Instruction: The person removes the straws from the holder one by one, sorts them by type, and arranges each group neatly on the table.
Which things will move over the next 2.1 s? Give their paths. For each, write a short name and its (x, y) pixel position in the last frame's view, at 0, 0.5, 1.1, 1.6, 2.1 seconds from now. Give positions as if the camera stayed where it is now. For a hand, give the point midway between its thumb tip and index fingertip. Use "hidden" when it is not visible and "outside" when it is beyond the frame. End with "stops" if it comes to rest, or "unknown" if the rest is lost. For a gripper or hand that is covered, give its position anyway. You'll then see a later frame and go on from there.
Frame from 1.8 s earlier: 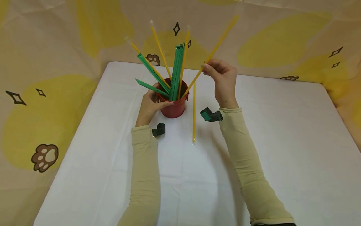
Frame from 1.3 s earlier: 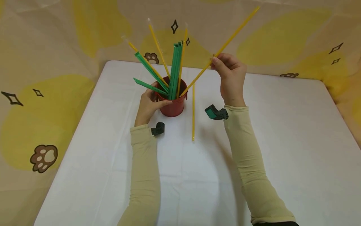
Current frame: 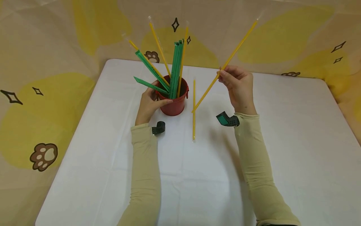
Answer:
yellow wrapped straw: (223, 68) (216, 81) (206, 95) (200, 105) (199, 107)
right hand: (219, 71) (213, 81) (204, 93) (198, 101) (196, 101)

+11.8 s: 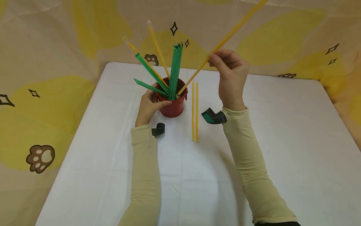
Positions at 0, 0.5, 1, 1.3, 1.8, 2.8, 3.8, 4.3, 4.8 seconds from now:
yellow wrapped straw: (215, 51) (222, 51) (229, 55) (233, 58) (225, 73) (214, 90) (209, 99) (207, 104) (204, 108)
right hand: (210, 55) (216, 57) (221, 61) (225, 65) (221, 76) (212, 90) (207, 98) (205, 101) (202, 104)

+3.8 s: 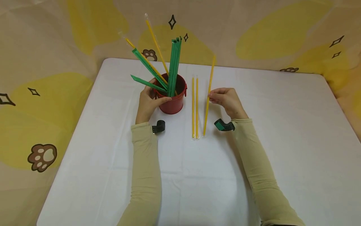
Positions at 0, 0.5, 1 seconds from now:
yellow wrapped straw: (209, 96) (207, 100) (204, 104)
right hand: (207, 94) (205, 97) (202, 101)

